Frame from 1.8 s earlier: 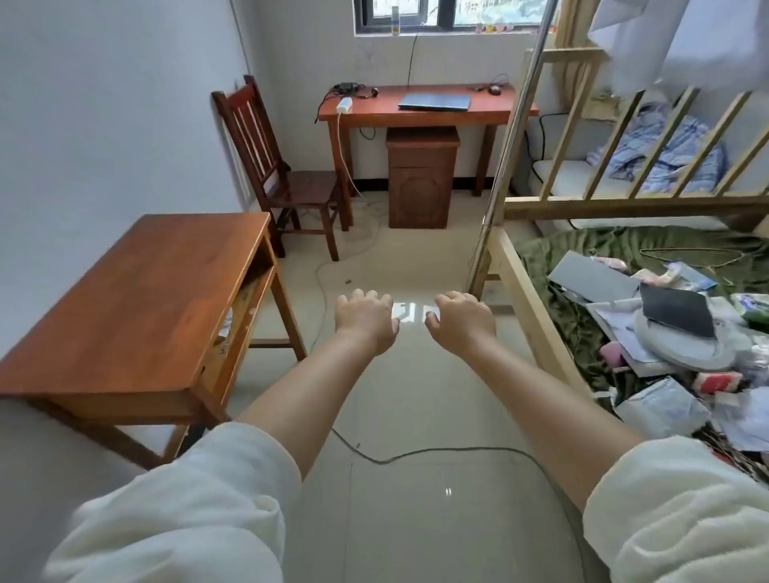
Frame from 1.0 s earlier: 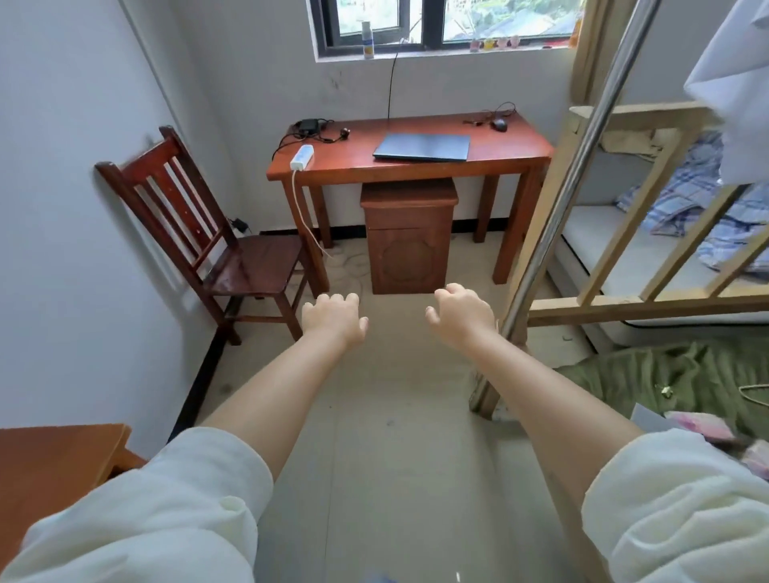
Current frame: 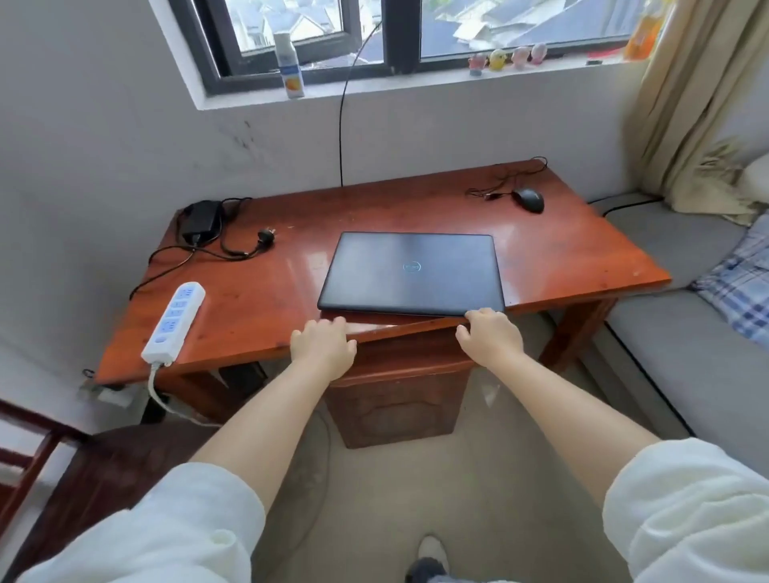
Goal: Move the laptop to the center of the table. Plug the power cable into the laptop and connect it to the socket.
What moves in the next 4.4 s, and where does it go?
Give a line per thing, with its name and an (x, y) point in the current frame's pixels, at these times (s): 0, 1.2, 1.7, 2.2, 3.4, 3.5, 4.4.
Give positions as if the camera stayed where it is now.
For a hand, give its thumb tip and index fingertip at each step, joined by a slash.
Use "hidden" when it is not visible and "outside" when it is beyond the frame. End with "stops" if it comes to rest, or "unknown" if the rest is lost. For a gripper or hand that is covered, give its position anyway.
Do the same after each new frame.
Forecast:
black Dell laptop: (412, 273) (400, 270) (391, 259) stops
black power adapter with cable: (202, 220) (202, 220) (202, 220) (202, 220) (199, 208) (200, 210) (204, 204)
left hand: (352, 336)/(337, 326) (346, 255)/(314, 266) (338, 246)/(310, 257) (318, 256)/(300, 256) (231, 282)/(246, 282) (229, 275)/(242, 276) (277, 256)/(277, 249)
right hand: (463, 323)/(471, 322) (443, 243)/(473, 240) (430, 234)/(456, 230) (389, 245)/(395, 234) (310, 250)/(315, 247) (312, 247)/(315, 241) (332, 242)/(334, 235)

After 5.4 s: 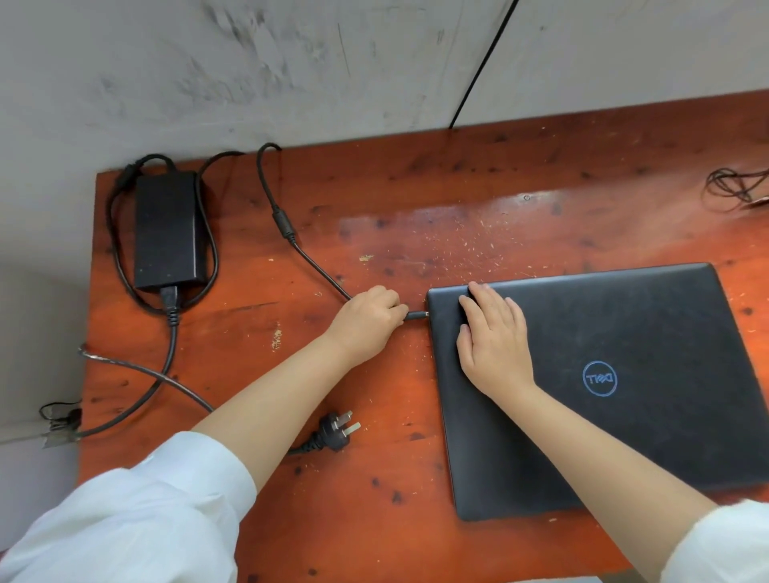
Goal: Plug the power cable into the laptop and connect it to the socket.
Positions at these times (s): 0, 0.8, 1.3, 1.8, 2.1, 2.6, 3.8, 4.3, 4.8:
black power adapter with cable: (168, 231) (191, 227) (182, 238) (172, 260) (139, 281) (123, 283) (137, 267) (146, 260) (147, 258)
left hand: (389, 323)/(392, 316) (372, 332)/(386, 328) (396, 321)/(405, 303) (337, 446)/(311, 405) (272, 458)/(261, 437) (124, 511)/(117, 497) (150, 486)/(156, 473) (180, 476)/(181, 475) (178, 484)/(184, 482)
right hand: (466, 326)/(465, 309) (465, 338)/(466, 307) (465, 336)/(465, 307) (445, 354)/(443, 331) (400, 425)/(396, 404) (298, 470)/(299, 434) (303, 470)/(302, 443) stops

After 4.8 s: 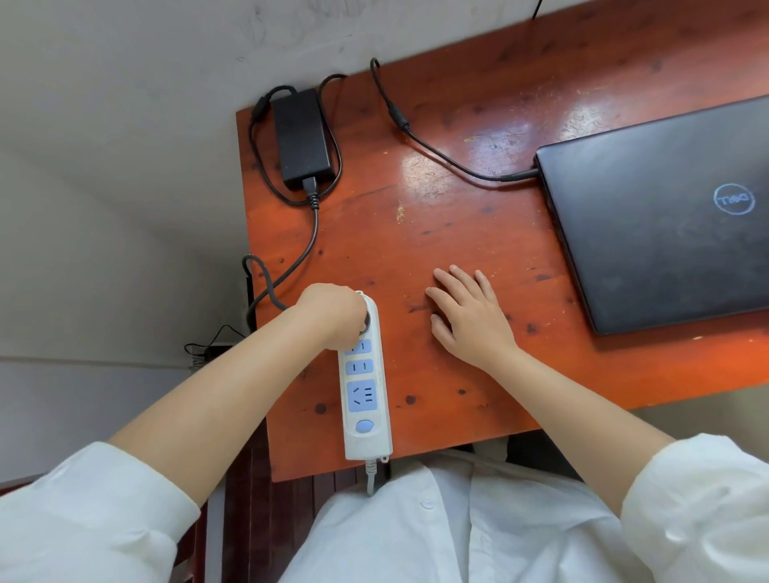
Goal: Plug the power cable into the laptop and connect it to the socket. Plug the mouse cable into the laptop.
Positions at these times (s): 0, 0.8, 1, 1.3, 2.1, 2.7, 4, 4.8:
left hand: (343, 317)/(342, 325) (730, 203)/(702, 160) outside outside outside outside outside outside
right hand: (439, 318)/(433, 296) outside outside outside outside outside outside outside

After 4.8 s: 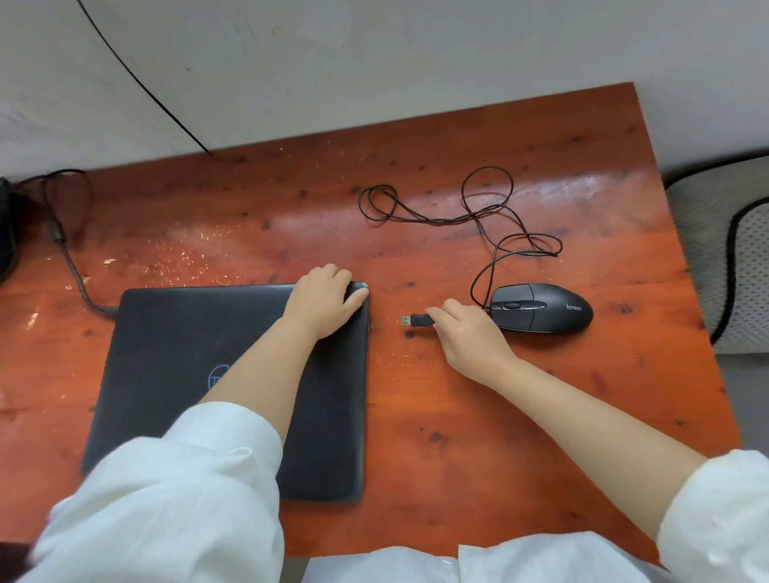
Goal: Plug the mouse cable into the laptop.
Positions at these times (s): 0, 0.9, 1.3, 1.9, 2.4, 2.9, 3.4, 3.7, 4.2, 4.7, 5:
black wired mouse: (541, 309) (540, 308) (539, 309) (538, 309) (538, 309) (537, 309) (538, 309) (538, 309) (539, 310) (477, 340) (427, 369)
left hand: (363, 285)/(344, 284) (337, 265)/(330, 267) (318, 312)/(301, 282) (320, 311)/(300, 278) (322, 310)/(301, 278) (321, 310)/(301, 277) (321, 309)/(300, 277) (323, 311)/(303, 278) (321, 310)/(301, 279) (324, 310)/(304, 278) (309, 369)/(307, 330)
right hand: (449, 338)/(437, 322) (410, 317)/(397, 305) (407, 315)/(396, 305) (401, 313)/(394, 304) (400, 313)/(394, 306) (398, 318)/(392, 310) (395, 317)/(390, 312) (393, 318)/(387, 310) (458, 296)/(465, 269) (443, 352)/(467, 309) (400, 365)/(437, 337)

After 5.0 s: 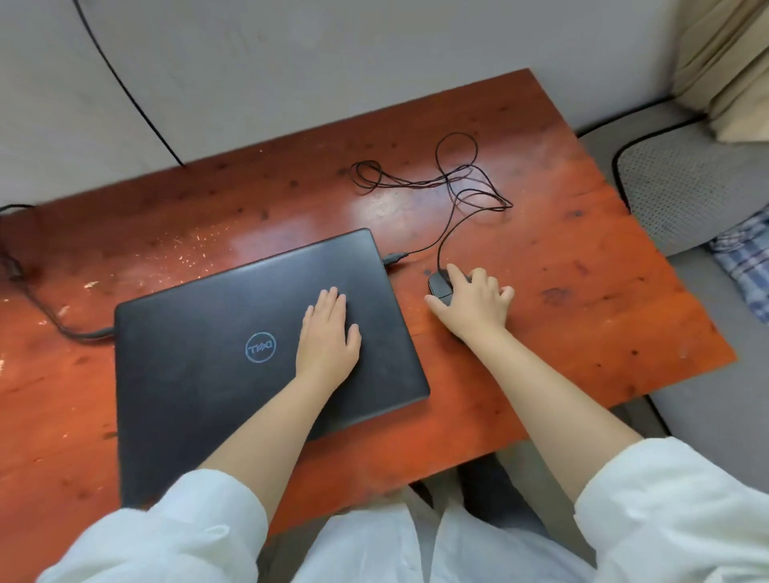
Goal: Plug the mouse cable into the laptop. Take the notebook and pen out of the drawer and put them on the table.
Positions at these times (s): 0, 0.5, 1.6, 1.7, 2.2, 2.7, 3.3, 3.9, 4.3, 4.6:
black wired mouse: (449, 296) (466, 311) stops
wooden cabinet drawer: hidden hidden (312, 556) (314, 554) (312, 564) (315, 562) outside outside outside outside
left hand: (350, 319)/(337, 288) (270, 539)/(266, 511) (258, 516)/(205, 516) (259, 514)/(206, 513) (250, 520)/(206, 513) (247, 518)/(207, 511) (252, 569)/(208, 570) outside/(276, 580) outside/(293, 579) (310, 560)/(302, 537)
right hand: (429, 295)/(451, 267) (375, 516)/(380, 479) (394, 466)/(415, 448) (393, 466)/(416, 447) (392, 475)/(419, 456) (395, 476)/(428, 452) (400, 511)/(434, 495) (367, 563)/(379, 555) (380, 566)/(386, 563) (356, 541)/(376, 555)

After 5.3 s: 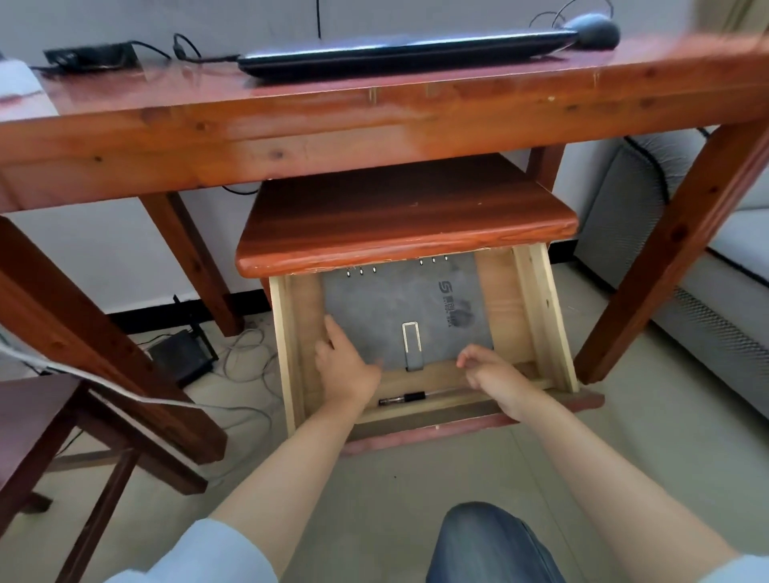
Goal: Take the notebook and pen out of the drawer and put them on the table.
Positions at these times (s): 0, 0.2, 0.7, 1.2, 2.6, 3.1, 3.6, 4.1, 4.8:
wooden cabinet drawer: (427, 385) (427, 385) (427, 385) (427, 385) (427, 380) (426, 367) (421, 309) (415, 286) (415, 286)
gray ring-bound notebook: (406, 313) (410, 311) (410, 312) (400, 324) (386, 223) (383, 221) (392, 189) (383, 197) outside
black and clear pen: (423, 394) (423, 394) (450, 394) (469, 314) (472, 441) (468, 455) (415, 373) (429, 325) (522, 225)
left hand: (375, 362)/(330, 319) (368, 373)/(369, 318) (370, 368)/(372, 317) (356, 369)/(345, 320) (378, 260)/(367, 215) (360, 253)/(358, 213) (364, 217)/(357, 190) (355, 242)/(347, 206) (319, 253)/(277, 240)
right hand: (474, 382)/(461, 373) (463, 376)/(454, 377) (488, 390)/(483, 397) (444, 345)/(465, 340) (470, 442)/(502, 477) (472, 411)/(461, 400) (436, 370)/(412, 329) (432, 324)/(420, 306) (475, 247)/(484, 244)

